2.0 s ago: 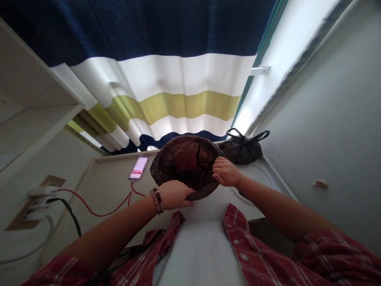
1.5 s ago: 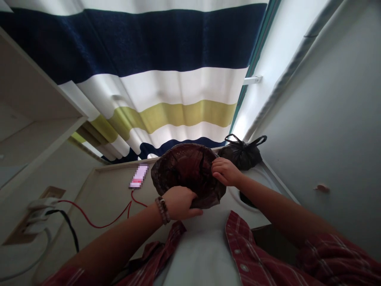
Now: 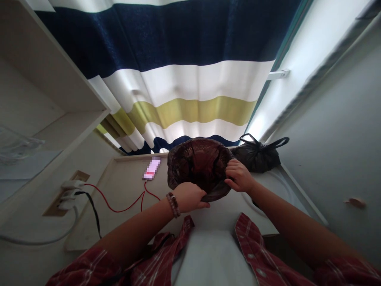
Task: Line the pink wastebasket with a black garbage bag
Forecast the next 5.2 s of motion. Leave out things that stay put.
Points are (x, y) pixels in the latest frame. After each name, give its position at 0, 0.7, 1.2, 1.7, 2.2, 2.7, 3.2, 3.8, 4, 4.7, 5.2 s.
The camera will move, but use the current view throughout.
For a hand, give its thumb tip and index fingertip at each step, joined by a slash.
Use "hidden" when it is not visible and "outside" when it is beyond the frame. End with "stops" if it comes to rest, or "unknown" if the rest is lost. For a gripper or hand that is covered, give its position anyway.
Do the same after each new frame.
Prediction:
left hand: (210, 207)/(201, 199) (223, 207)/(213, 193) (204, 209)/(200, 202) (216, 210)/(212, 190) (211, 209)/(204, 202) (215, 213)/(208, 199) (204, 213)/(200, 205) (217, 208)/(208, 196) (215, 208)/(206, 202) (191, 208)/(188, 200) (211, 207)/(202, 201)
right hand: (224, 181)/(232, 181) (221, 186)/(230, 188) (228, 179)/(234, 182) (222, 184)/(228, 189) (223, 183)/(229, 186) (212, 196)/(218, 199) (223, 188)/(229, 191) (220, 187)/(225, 192) (220, 187)/(225, 192) (223, 179)/(228, 184) (223, 183)/(228, 187)

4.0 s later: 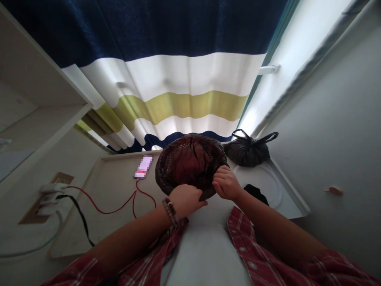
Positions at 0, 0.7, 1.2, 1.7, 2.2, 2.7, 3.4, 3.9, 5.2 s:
left hand: (208, 204)/(199, 199) (183, 206)/(181, 199) (204, 204)/(195, 199) (183, 208)/(182, 201) (202, 210)/(205, 194) unknown
right hand: (212, 184)/(217, 188) (216, 175)/(221, 180) (215, 179)/(221, 183) (220, 181)/(218, 181) (230, 170)/(228, 169) (217, 173)/(218, 174) (224, 178)/(221, 177) (221, 182)/(216, 170) (213, 175)/(222, 181)

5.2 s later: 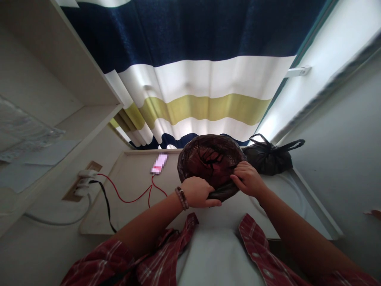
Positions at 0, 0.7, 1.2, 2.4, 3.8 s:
pink mesh wastebasket: (211, 166) (216, 164) (216, 164) (215, 164) (223, 165)
translucent black garbage bag: (212, 161) (218, 160) (217, 159) (215, 160) (227, 163)
left hand: (223, 205)/(210, 196) (230, 204)/(221, 196) (230, 202)/(219, 196) (224, 204)/(218, 195) (233, 200)/(230, 195)
right hand: (232, 178)/(240, 184) (236, 181)/(244, 186) (235, 180)/(243, 186) (229, 177)/(236, 185) (306, 217)/(311, 225)

